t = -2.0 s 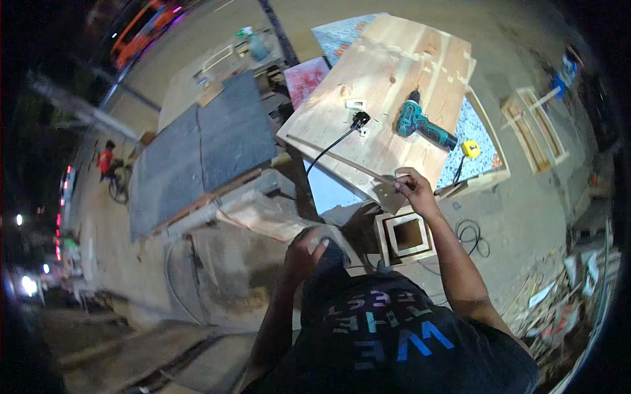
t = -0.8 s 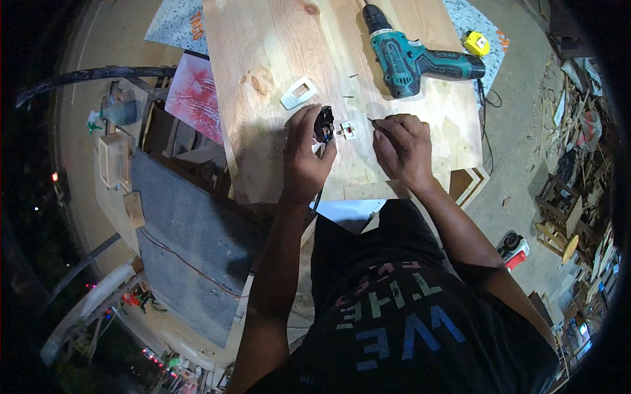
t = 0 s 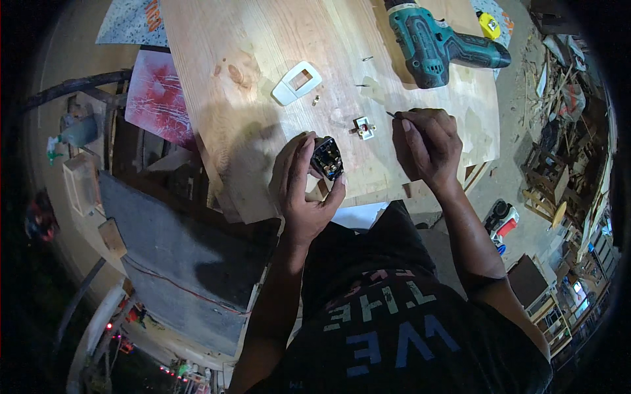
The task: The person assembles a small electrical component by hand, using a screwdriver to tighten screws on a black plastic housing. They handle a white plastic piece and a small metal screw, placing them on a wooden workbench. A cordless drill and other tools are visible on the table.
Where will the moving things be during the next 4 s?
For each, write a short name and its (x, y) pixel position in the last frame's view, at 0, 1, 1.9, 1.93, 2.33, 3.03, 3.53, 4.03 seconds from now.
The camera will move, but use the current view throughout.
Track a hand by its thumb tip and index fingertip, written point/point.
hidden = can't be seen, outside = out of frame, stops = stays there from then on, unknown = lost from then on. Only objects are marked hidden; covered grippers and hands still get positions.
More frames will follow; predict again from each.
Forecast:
black plastic switch housing with cord: (327, 159) (328, 158) (338, 149) stops
small brass contact piece: (317, 99) (316, 100) (359, 119) (361, 120) (362, 122) hidden hidden hidden
left hand: (338, 176)/(312, 137) (338, 171)/(312, 133) (349, 174)/(321, 117) (349, 173)/(323, 117) (347, 172)/(327, 116) (348, 171)/(330, 114) (350, 168)/(331, 116) (355, 166)/(334, 119)
right hand: (407, 126)/(405, 114) (339, 103)/(326, 91) (373, 118)/(362, 112) (375, 120)/(364, 113) (374, 128)/(364, 98) (348, 133)/(333, 112) (347, 138)/(340, 114) (347, 141)/(339, 121)

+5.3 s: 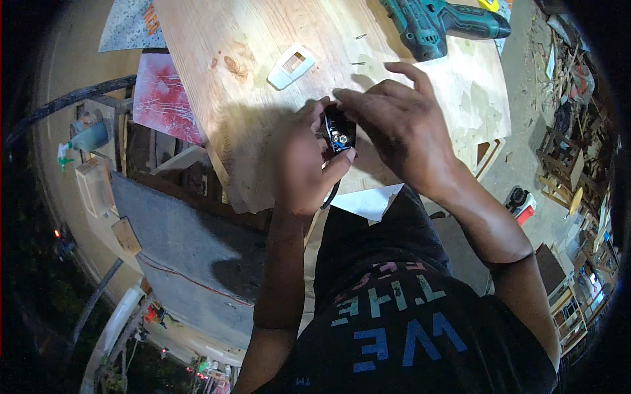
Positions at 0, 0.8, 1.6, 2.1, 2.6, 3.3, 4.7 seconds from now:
long dark nail-like driver: hidden (397, 96) (384, 129) (373, 155) (370, 146) (374, 147) hidden
left hand: (350, 152)/(323, 101) (348, 160)/(326, 104) (352, 161)/(327, 108) (355, 167)/(325, 114) (354, 164)/(320, 111) (352, 164)/(321, 112) (345, 162)/(321, 112)
right hand: (357, 128)/(338, 95) (418, 113)/(420, 101) (395, 150)/(395, 139) (352, 178)/(357, 164) (349, 171)/(353, 156) (348, 171)/(354, 157) (348, 163)/(352, 150)

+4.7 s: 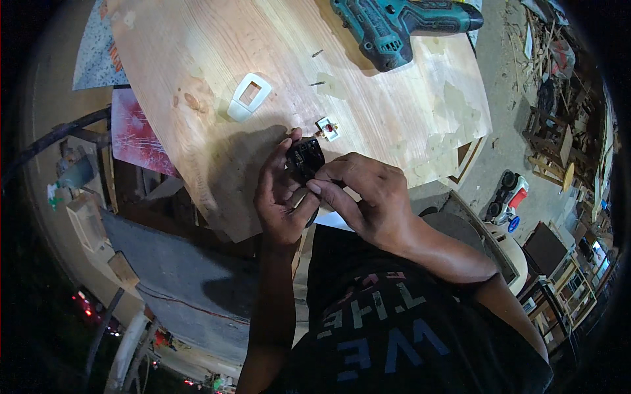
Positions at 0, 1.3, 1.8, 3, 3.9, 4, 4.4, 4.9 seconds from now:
long dark nail-like driver: hidden hidden (333, 168) (350, 165) (339, 159) (339, 159) (336, 161) (338, 167)
left hand: (319, 186)/(287, 139) (322, 187)/(291, 141) (324, 187)/(291, 142) (328, 187)/(288, 138) (325, 188)/(277, 150) (324, 187)/(277, 150) (328, 189)/(279, 147) (328, 187)/(275, 151)
right hand: (318, 192)/(320, 178) (313, 195)/(317, 178) (313, 195)/(316, 181) (331, 194)/(333, 179) (327, 184)/(328, 169) (326, 183)/(327, 169) (322, 182)/(324, 167) (324, 188)/(326, 173)

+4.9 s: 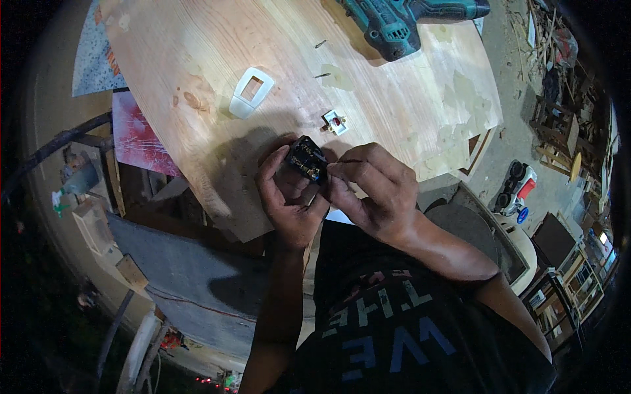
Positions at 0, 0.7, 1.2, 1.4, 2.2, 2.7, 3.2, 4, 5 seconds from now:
black plastic switch housing with cord: (308, 160) (310, 158) (310, 158) (310, 158) (310, 158) (308, 157) (244, 129) (247, 131) (273, 148)
long dark nail-like driver: (347, 162) (346, 150) hidden hidden hidden (369, 146) (372, 94) (366, 93) (372, 97)
left hand: (337, 183)/(280, 147) (339, 181)/(289, 147) (340, 183)/(289, 145) (340, 182)/(287, 144) (336, 182)/(286, 143) (331, 178)/(287, 139) (266, 160)/(244, 112) (269, 154)/(230, 117) (291, 167)/(260, 124)
right hand: (333, 185)/(335, 168) (334, 182)/(338, 164) (334, 180)/(334, 156) (335, 177)/(334, 154) (330, 179)/(331, 162) (355, 167)/(360, 154) (382, 110)/(383, 100) (375, 109)/(374, 99) (298, 123)/(300, 114)

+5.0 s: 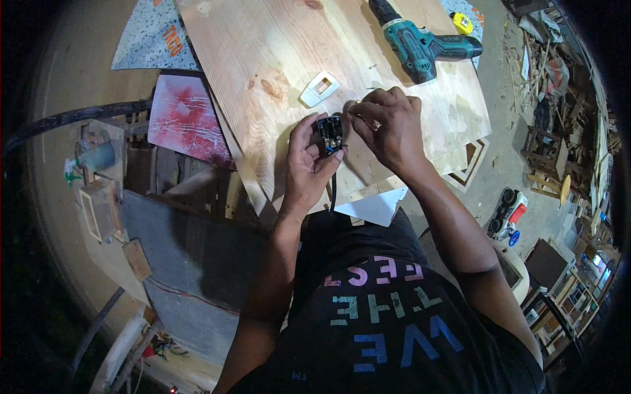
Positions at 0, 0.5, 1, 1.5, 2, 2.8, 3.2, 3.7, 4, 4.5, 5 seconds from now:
black plastic switch housing with cord: (330, 135) (334, 133) (340, 136) (340, 137) (341, 139) (345, 147) (345, 148) (359, 144) (364, 77) (460, 38) hidden
small brass contact piece: (352, 115) hidden hidden hidden hidden hidden (369, 141) (401, 136) (418, 131) (446, 144) (473, 175)
left hand: (342, 152)/(322, 116) (343, 149)/(341, 137) (345, 146)/(347, 147) (344, 148)/(345, 146) (345, 151)/(345, 150) (346, 170)/(339, 130) (350, 164)/(335, 131) (363, 165)/(351, 122) (378, 121)/(324, 32) (481, 121)/outside unknown
right hand: (353, 118)/(354, 113) (355, 138)/(354, 132) (362, 142)/(358, 132) (359, 148)/(359, 138) (361, 146)/(364, 137) (366, 134)/(366, 125) (377, 143)/(376, 135) (407, 140)/(401, 134) (430, 133)/(420, 128) (456, 145)/(448, 142) (480, 173)/(473, 172)

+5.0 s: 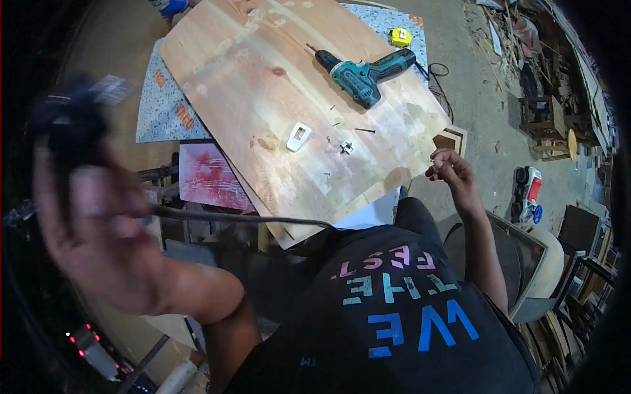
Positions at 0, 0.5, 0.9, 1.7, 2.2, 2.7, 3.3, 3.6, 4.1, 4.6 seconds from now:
black plastic switch housing with cord: (71, 123) (267, 150) (307, 161) (316, 165) (314, 164) (316, 165) (316, 169) stops
small brass contact piece: (430, 164) (383, 132) (317, 149) (321, 153) (323, 155) (329, 156) hidden hidden hidden hidden
left hand: (90, 196)/(68, 154) (273, 171)/(252, 134) (308, 179)/(297, 147) (322, 178)/(307, 149) (325, 180)/(306, 150) (326, 182)/(306, 148) (328, 183)/(310, 151) (328, 182)/(308, 150) (329, 183)/(310, 150) (329, 184)/(314, 151)
right hand: (434, 160)/(431, 162) (387, 131)/(384, 132) (327, 147)/(328, 144) (331, 149)/(332, 141) (337, 160)/(338, 150) (343, 160)/(344, 151) (332, 156)/(333, 143) (329, 154)/(331, 145) (329, 155)/(333, 147) (333, 160)/(336, 151)

